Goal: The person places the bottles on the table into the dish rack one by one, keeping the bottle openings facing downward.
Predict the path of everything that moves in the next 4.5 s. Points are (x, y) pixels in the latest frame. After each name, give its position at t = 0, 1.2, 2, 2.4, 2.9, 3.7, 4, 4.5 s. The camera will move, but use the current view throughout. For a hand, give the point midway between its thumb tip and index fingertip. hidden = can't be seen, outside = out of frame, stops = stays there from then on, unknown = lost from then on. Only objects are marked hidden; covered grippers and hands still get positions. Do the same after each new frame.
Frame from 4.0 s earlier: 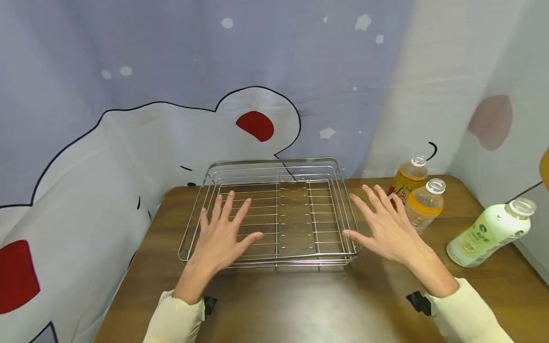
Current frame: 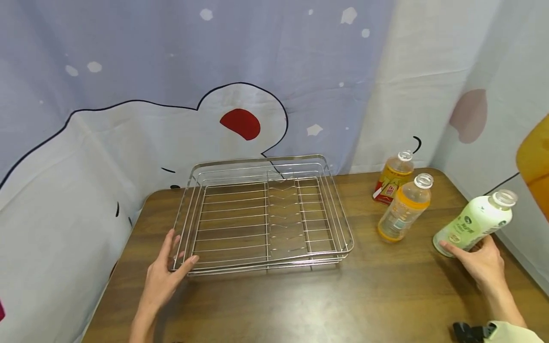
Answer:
pale green labeled plastic bottle: (472, 225) (490, 211) (496, 195) (487, 191) (470, 185) (426, 179) (400, 185) (355, 191)
left hand: (183, 239) (183, 240) (183, 239) (183, 240) (182, 240) (195, 222) (216, 216) (248, 211)
right hand: (454, 234) (461, 226) (462, 207) (451, 204) (440, 196) (407, 186) (389, 187) (355, 194)

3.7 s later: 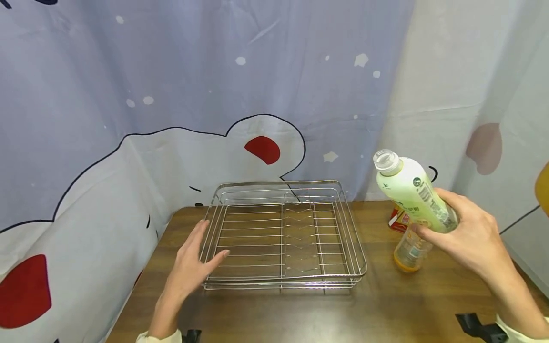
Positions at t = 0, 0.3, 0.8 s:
pale green labeled plastic bottle: (416, 194) (394, 198) (357, 205)
left hand: (217, 233) (237, 229) (266, 226)
right hand: (417, 208) (399, 209) (367, 214)

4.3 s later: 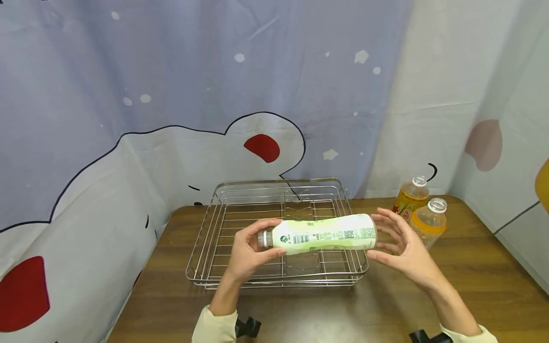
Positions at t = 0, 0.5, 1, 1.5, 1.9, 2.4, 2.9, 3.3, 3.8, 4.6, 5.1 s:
pale green labeled plastic bottle: (322, 234) (329, 238) (333, 239) (337, 237) (347, 218) (360, 199) (366, 186) (365, 183) (357, 182) (342, 188) (338, 188)
left hand: (280, 238) (287, 240) (290, 240) (288, 239) (261, 232) (233, 233) (199, 240) (202, 248) (207, 250) (207, 250) unknown
right hand: (367, 229) (369, 230) (368, 233) (372, 230) (381, 212) (393, 194) (396, 181) (390, 175) (374, 167) (353, 170) (347, 168)

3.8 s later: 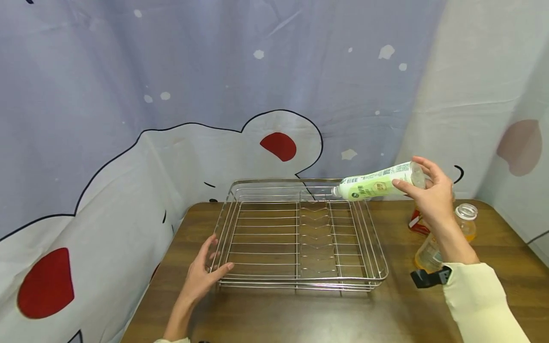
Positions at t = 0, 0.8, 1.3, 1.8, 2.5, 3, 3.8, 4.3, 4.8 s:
pale green labeled plastic bottle: (377, 184) (360, 189) (356, 189) stops
clear plastic bottle with orange bands: (439, 245) (439, 245) (439, 245) (439, 245) (439, 245) (439, 245) (439, 245) (439, 245) (469, 243)
right hand: (397, 169) (373, 170) (367, 169) (367, 170) (372, 170) (387, 161) (481, 199) (453, 239) (434, 248)

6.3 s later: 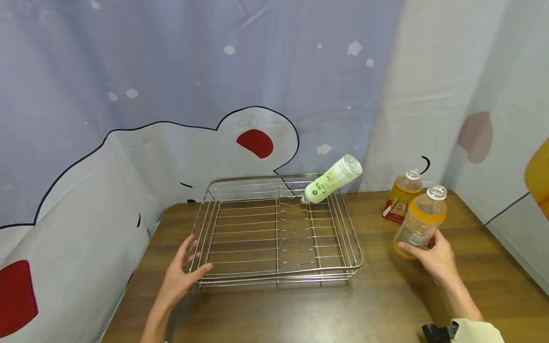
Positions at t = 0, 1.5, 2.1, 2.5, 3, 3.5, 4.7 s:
clear plastic bottle with orange bands: (419, 225) (406, 200) (384, 198) (371, 200) (352, 207) (333, 215) (321, 229)
left hand: (200, 247) (198, 244) (206, 232) (231, 223) (249, 221) (266, 218) (298, 231)
right hand: (403, 234) (396, 213) (381, 211) (372, 212) (361, 213) (349, 218) (342, 225)

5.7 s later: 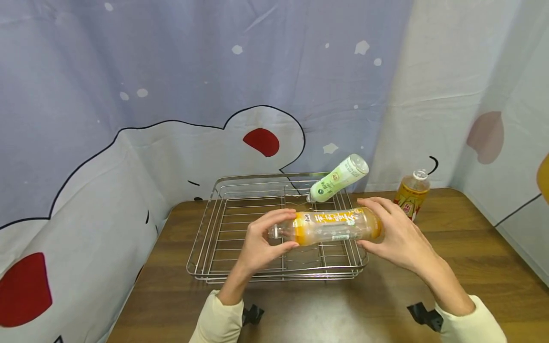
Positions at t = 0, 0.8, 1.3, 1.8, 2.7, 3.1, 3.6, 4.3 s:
clear plastic bottle with orange bands: (330, 227) (337, 232) (344, 236) (343, 235) (377, 203) (379, 198) (371, 198) (364, 200)
left hand: (294, 230) (292, 235) (299, 239) (297, 238) (235, 231) (214, 234) (200, 240) (202, 244)
right hand: (354, 222) (384, 225) (383, 228) (381, 225) (415, 197) (415, 190) (401, 190) (385, 189)

